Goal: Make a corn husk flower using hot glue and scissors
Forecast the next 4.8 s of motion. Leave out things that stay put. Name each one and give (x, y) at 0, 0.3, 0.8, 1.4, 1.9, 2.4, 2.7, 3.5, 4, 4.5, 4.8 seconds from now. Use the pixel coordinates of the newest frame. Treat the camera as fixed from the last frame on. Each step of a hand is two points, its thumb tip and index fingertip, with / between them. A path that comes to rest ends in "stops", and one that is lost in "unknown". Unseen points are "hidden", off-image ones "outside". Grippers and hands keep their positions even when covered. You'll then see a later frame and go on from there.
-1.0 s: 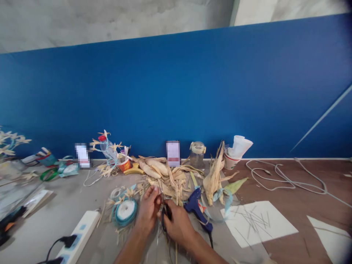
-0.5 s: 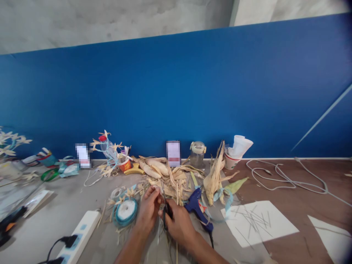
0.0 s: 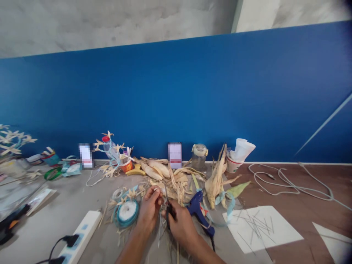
right hand: (167, 212)/(164, 205) (165, 215)/(163, 207) (165, 216)/(164, 206) (165, 212)/(163, 204) (164, 217)/(162, 209) (163, 219)/(161, 211) (163, 219)/(161, 214) (164, 219)/(162, 218) (165, 219)/(162, 216) stops

